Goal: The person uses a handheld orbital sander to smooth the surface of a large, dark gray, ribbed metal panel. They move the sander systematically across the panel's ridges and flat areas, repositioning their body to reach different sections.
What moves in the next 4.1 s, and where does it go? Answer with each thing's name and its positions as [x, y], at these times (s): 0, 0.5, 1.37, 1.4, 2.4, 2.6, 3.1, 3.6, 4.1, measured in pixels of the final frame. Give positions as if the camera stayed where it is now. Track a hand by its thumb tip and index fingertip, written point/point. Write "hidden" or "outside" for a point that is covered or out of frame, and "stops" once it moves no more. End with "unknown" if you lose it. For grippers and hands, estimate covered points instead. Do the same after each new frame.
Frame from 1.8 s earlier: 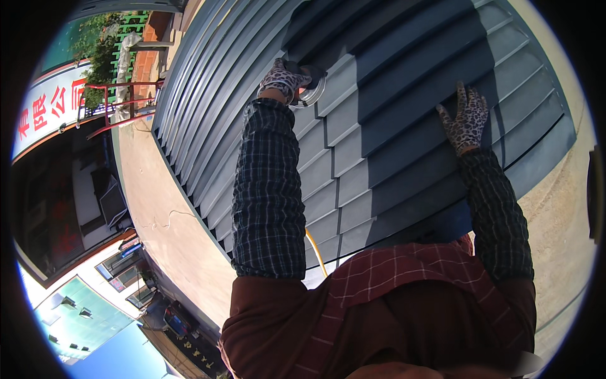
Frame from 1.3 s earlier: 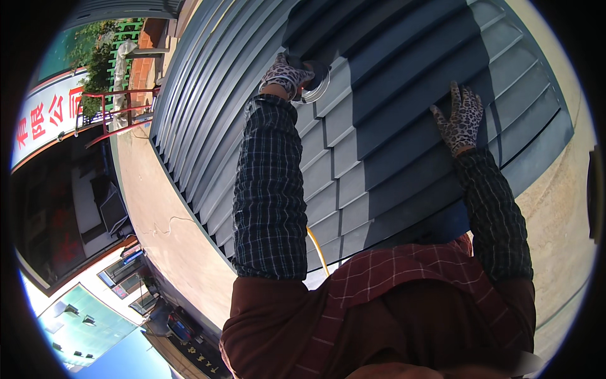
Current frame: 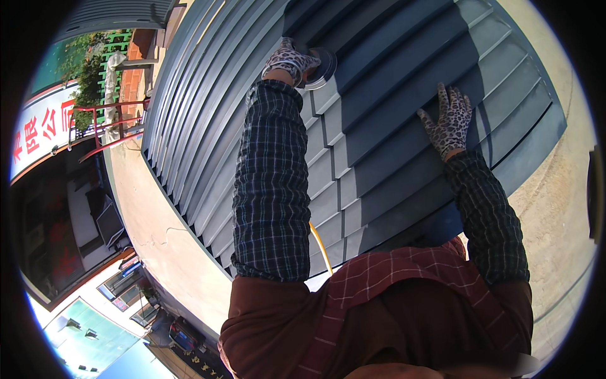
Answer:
orange and black pneumatic orbital sander: [313, 67] [328, 54] [319, 61] [316, 64] [248, 150] [264, 129] [313, 71] [293, 96] [291, 96]
yellow air hose: [321, 246] [327, 240] [325, 243] [323, 244] [304, 271] [308, 272] [329, 257] [319, 261] [324, 267]
left hand: [320, 62]/[288, 42] [335, 47]/[303, 29] [326, 61]/[294, 36] [322, 64]/[291, 39] [252, 144]/[229, 134] [266, 128]/[240, 114] [322, 68]/[290, 49] [298, 95]/[269, 76] [294, 93]/[265, 75]

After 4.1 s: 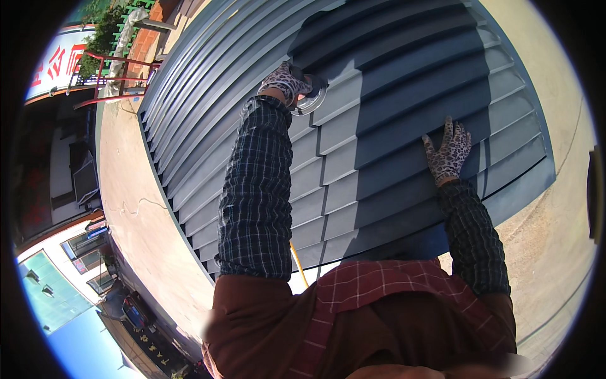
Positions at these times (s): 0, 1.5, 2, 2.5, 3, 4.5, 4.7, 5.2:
orange and black pneumatic orbital sander: [306, 92] [317, 83] [303, 91] [351, 61] [386, 45] [397, 36] [386, 43] [346, 62]
yellow air hose: [299, 264] [307, 259] [306, 263] [325, 252] [344, 238] [357, 218] [353, 217] [335, 235]
left hand: [310, 90]/[286, 66] [322, 83]/[301, 65] [309, 89]/[285, 72] [360, 63]/[331, 37] [393, 44]/[367, 16] [405, 36]/[380, 7] [395, 44]/[369, 15] [357, 61]/[328, 39]
right hand: [427, 137]/[449, 116] [420, 121]/[429, 102] [419, 121]/[428, 102] [417, 122]/[426, 102] [416, 124]/[423, 104] [416, 125]/[422, 105] [419, 122]/[426, 104] [422, 119]/[429, 102]

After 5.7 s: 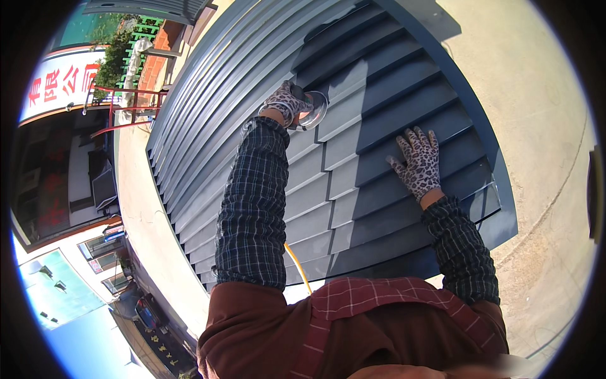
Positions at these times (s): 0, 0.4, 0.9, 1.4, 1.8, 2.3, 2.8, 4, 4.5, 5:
orange and black pneumatic orbital sander: [307, 107] [352, 78] [346, 84] [288, 131] [303, 151] [330, 122] [358, 103] [254, 229] [314, 248] [423, 248]
yellow air hose: [299, 267] [319, 265] [319, 266] [293, 282] [286, 289] [294, 279] [309, 267] [306, 290] [358, 293] [415, 310]
left hand: [312, 110]/[290, 87] [357, 79]/[335, 52] [354, 86]/[331, 57] [291, 132]/[273, 107] [306, 155]/[290, 127] [335, 127]/[320, 98] [366, 103]/[351, 72] [260, 232]/[239, 229] [328, 261]/[295, 249] [411, 306]/[405, 289]

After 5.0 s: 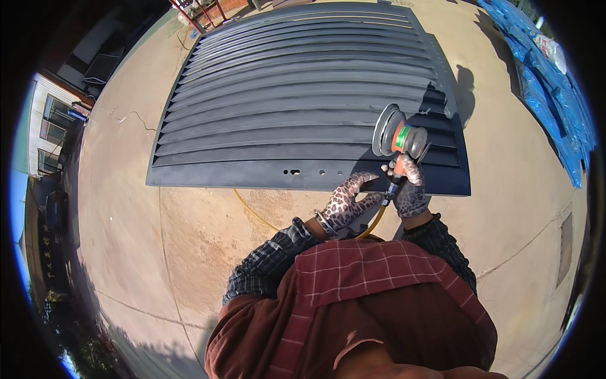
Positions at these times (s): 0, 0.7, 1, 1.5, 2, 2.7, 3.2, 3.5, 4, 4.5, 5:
orange and black pneumatic orbital sander: [401, 137] [571, 271] hidden [591, 221] [546, 95] [442, 26] [411, 50] [410, 60] [408, 65] [390, 65] [389, 67]
yellow air hose: [373, 224] [500, 270] [526, 217] [559, 166] [513, 122] [471, 50] [448, 56] [451, 58] [449, 62] [443, 62] [442, 63]
left hand: [378, 198]/[377, 176] [415, 240]/[415, 235] [489, 207]/[484, 203] [547, 164]/[543, 163] [493, 127]/[487, 124] [446, 85]/[436, 87] [408, 123]/[397, 132] [390, 119]/[376, 129] [377, 107]/[361, 118] [374, 112]/[359, 120] [375, 114]/[360, 122]
right hand: [403, 159]/[400, 150] [564, 290]/[569, 268] [574, 274]/[576, 258] [584, 213]/[587, 219] [548, 98]/[550, 93] [448, 27]/[436, 17] [415, 51]/[401, 40] [413, 59]/[399, 50] [411, 64]/[396, 57] [392, 63]/[375, 56] [392, 66]/[376, 59]

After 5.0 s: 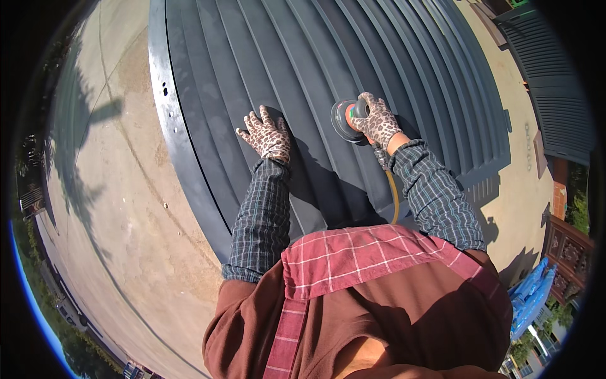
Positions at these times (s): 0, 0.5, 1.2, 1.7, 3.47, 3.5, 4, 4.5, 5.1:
orange and black pneumatic orbital sander: [352, 117] [356, 123] [348, 92] [339, 71] [336, 79] [337, 83] [347, 104] [335, 63] [352, 115]
yellow air hose: [395, 197] [400, 200] [399, 183] [398, 168] [406, 175] [404, 176] [404, 190] [401, 165] [405, 198]
left hand: [279, 119]/[260, 107] [281, 122]/[262, 110] [283, 127]/[264, 115] [285, 130]/[266, 116] [281, 135]/[262, 122] [281, 135]/[262, 122] unknown
right hand: [353, 120]/[359, 97] [358, 125]/[363, 102] [349, 92]/[352, 72] [340, 71]/[347, 52] [338, 76]/[342, 57] [340, 83]/[343, 63] [350, 105]/[353, 82] [334, 60]/[340, 44] [353, 119]/[358, 96]

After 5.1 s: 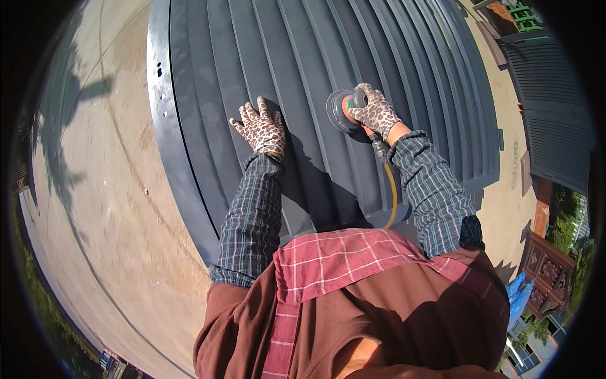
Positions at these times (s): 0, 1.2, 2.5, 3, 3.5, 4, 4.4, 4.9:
orange and black pneumatic orbital sander: [348, 107] [346, 108] [443, 149] [447, 155] [429, 142] [424, 135] [409, 126] [399, 126]
yellow air hose: [394, 194] [388, 196] [382, 203] [392, 187] [387, 183] [373, 169] [349, 167] [349, 168]
left hand: [276, 114]/[257, 99] [274, 114]/[257, 99] [261, 177]/[248, 159] [226, 164]/[192, 159] [255, 179]/[233, 165] [306, 183]/[301, 167] [293, 187]/[289, 175] [289, 194]/[288, 186]
right hand: [350, 111]/[357, 89] [347, 110]/[355, 88] [439, 153]/[457, 150] [450, 158]/[457, 159] [432, 143]/[437, 143] [428, 136]/[426, 136] [410, 126]/[414, 132] [396, 127]/[402, 128]

